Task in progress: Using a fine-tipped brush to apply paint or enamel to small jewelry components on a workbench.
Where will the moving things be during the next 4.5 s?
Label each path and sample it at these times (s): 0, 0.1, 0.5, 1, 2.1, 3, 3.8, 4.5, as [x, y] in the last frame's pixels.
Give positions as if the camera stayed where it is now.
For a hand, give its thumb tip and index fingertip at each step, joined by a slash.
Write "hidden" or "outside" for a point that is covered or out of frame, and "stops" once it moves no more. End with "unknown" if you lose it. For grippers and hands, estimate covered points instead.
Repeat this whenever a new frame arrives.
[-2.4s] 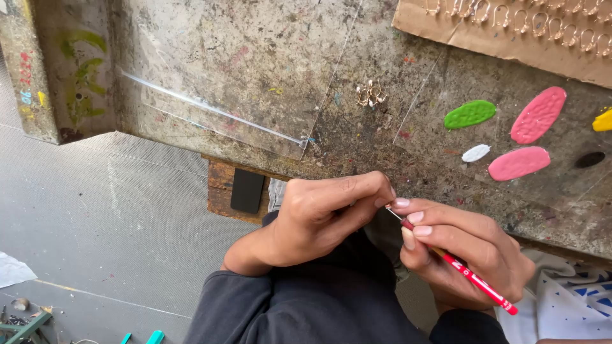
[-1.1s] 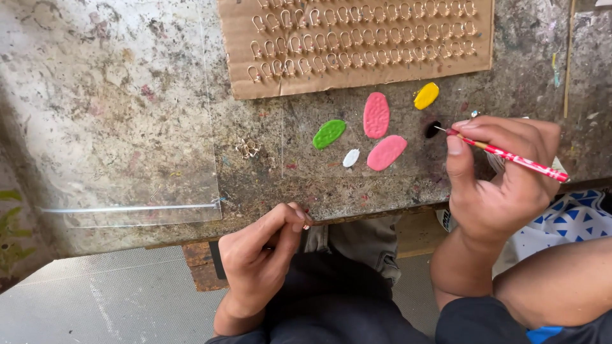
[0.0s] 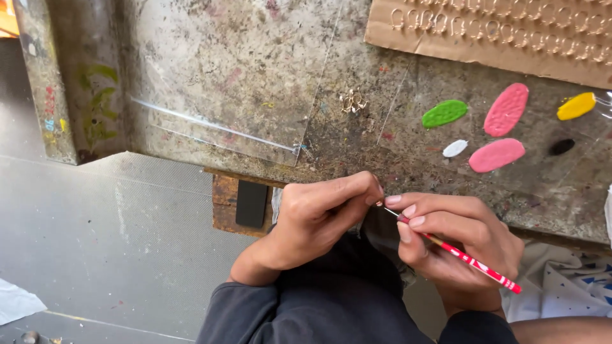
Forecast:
red fine-tipped brush: [455, 252] [453, 251] [447, 249] [445, 250] [446, 253] [592, 242] outside [446, 254]
right hand: [402, 220]/[415, 225] [401, 218]/[410, 224] [397, 220]/[406, 223] [397, 224]/[407, 225] [396, 227]/[409, 225] [554, 204]/[568, 213] outside [398, 227]/[405, 228]

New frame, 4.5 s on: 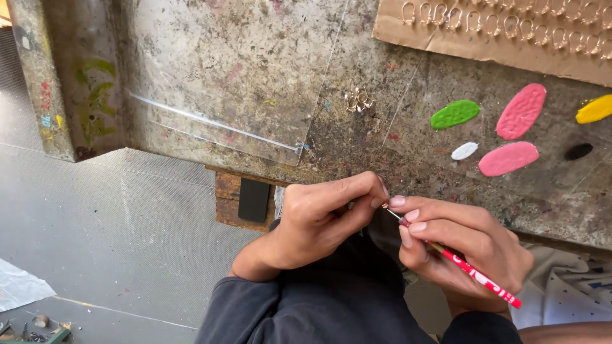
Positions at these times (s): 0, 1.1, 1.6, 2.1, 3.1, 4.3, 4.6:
red fine-tipped brush: [455, 259] [450, 260] [456, 262] [454, 260] [476, 278] outside outside
left hand: [375, 199]/[379, 197] [372, 202]/[377, 198] [370, 201]/[378, 197] [371, 204]/[378, 198] [374, 199]/[380, 199] [377, 203]/[376, 215] [376, 201]/[378, 209]
right hand: [404, 229]/[413, 230] [400, 235]/[410, 228] [408, 244]/[420, 232] [404, 239]/[417, 230] [431, 241]/[446, 246] outside outside

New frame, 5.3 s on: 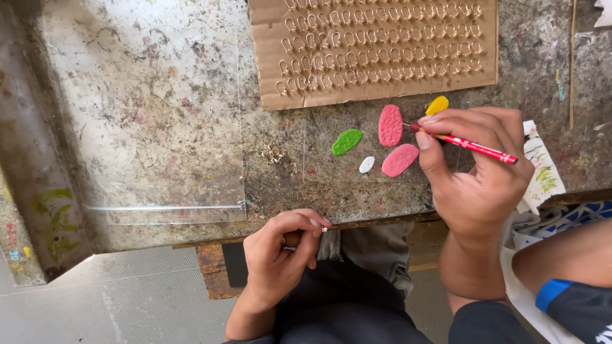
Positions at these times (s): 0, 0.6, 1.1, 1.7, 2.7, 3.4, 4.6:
red fine-tipped brush: [462, 142] [512, 142] [505, 139] [391, 245] [379, 253] stops
right hand: [422, 124]/[427, 126] [470, 122]/[482, 126] [464, 117]/[476, 123] [346, 233]/[356, 236] [341, 242]/[350, 242] [346, 247]/[351, 239] [353, 253]/[355, 241]

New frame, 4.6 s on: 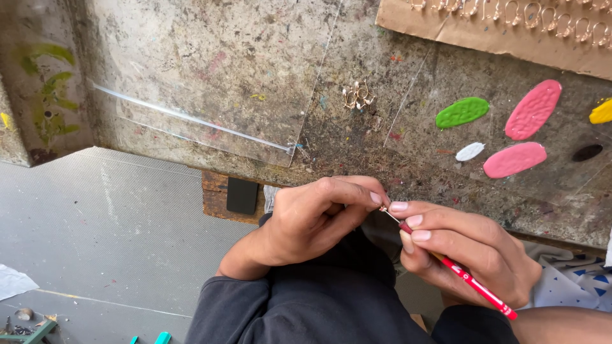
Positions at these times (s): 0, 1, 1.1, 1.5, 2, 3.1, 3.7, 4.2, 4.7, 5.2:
red fine-tipped brush: [453, 267] [452, 268] [452, 268] [452, 268] [452, 267] [486, 291] outside outside [458, 270] [454, 269]
right hand: [408, 246]/[422, 238] [407, 245]/[419, 237] [408, 247]/[419, 236] [408, 248]/[421, 238] [406, 248]/[420, 237] [434, 256]/[447, 255] outside [541, 257]/[545, 225] [412, 246]/[427, 240] [410, 241]/[420, 236]

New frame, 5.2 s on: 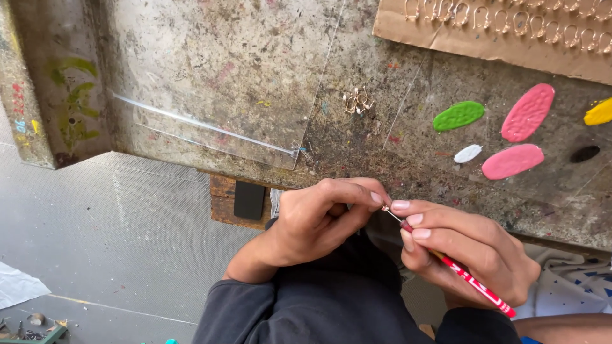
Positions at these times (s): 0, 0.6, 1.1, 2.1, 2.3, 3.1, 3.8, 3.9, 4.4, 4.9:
red fine-tipped brush: [452, 266] [451, 265] [452, 265] [451, 265] [451, 265] [452, 265] [452, 265] [452, 265] [469, 270] [568, 242]
small gold ring with ornament: [384, 207] [385, 208] [385, 207] [385, 207] [385, 207] [386, 207] [386, 206] [386, 206] [384, 209] [378, 220]
left hand: [370, 207]/[372, 199] [371, 208]/[372, 199] [370, 208]/[371, 199] [370, 207]/[373, 198] [371, 207]/[374, 198] [371, 208]/[374, 198] [370, 207]/[375, 198] [371, 207]/[374, 198] [370, 210]/[376, 199] [361, 216]/[372, 215]
right hand: [409, 239]/[419, 234] [406, 241]/[419, 235] [409, 242]/[422, 234] [407, 243]/[418, 235] [407, 243]/[418, 234] [408, 244]/[421, 234] [407, 244]/[422, 235] [408, 244]/[421, 234] [424, 238]/[441, 237] [528, 196]/[551, 197]

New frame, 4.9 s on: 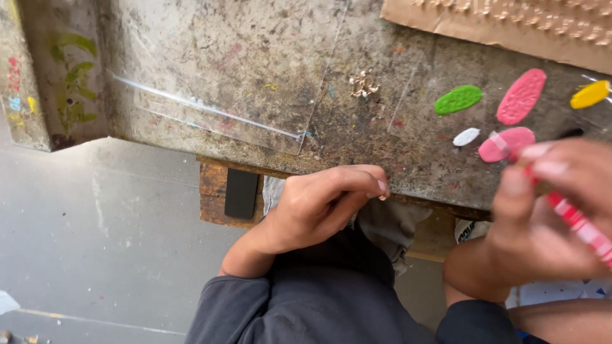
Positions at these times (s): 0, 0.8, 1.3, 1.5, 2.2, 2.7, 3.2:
red fine-tipped brush: [562, 206] outside [484, 236] [472, 230] [465, 226] stops
left hand: [366, 193]/[376, 192] [366, 182]/[375, 185] [373, 186]/[380, 181] stops
right hand: [525, 166]/[545, 167] outside [422, 218]/[439, 220] [419, 193]/[435, 210] [409, 195]/[422, 205] stops

